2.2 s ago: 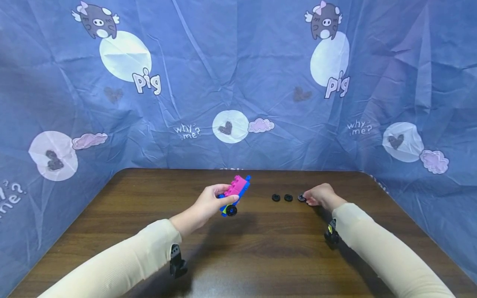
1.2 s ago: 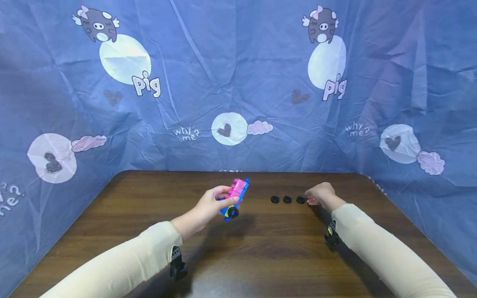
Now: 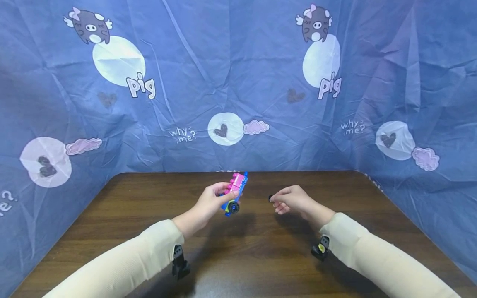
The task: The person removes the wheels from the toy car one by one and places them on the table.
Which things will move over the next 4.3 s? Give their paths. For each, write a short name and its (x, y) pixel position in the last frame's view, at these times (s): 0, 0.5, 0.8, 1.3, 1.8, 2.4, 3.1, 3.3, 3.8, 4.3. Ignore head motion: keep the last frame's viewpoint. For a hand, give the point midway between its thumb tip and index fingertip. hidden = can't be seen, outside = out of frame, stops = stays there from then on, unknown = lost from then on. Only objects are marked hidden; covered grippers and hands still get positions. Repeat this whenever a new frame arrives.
black toy wheel: (233, 206) (236, 207) (239, 208) (242, 210) (241, 209) (240, 206) (241, 205) (242, 204) (248, 197) (259, 193)
right hand: (268, 198) (253, 205) (244, 213) (239, 214) (237, 214) (236, 211) (238, 207) (240, 204) (247, 196) (257, 192)

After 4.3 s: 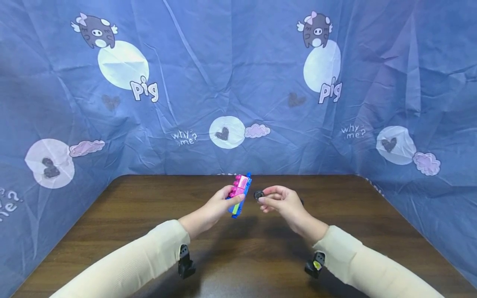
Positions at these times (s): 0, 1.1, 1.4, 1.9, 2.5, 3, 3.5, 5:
pink and blue toy block car: (239, 195) (231, 199) (231, 201) (231, 205) (232, 207) (233, 207) (232, 207) (241, 195)
black toy wheel: (259, 195) (279, 188) (292, 186) (307, 190) (314, 203) stops
left hand: (241, 191) (232, 193) (231, 196) (232, 199) (232, 200) (233, 201) (233, 200) (238, 195)
right hand: (258, 194) (278, 185) (289, 184) (302, 188) (309, 201) (309, 200) (307, 197) (263, 182)

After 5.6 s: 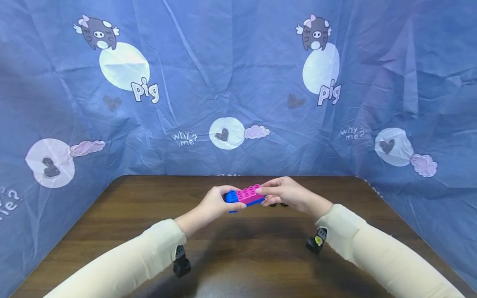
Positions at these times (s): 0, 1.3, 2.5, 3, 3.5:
pink and blue toy block car: (245, 197) (234, 191) (232, 198) stops
left hand: (241, 196) (222, 188) (220, 194) stops
right hand: (255, 188) (245, 186) (241, 193) stops

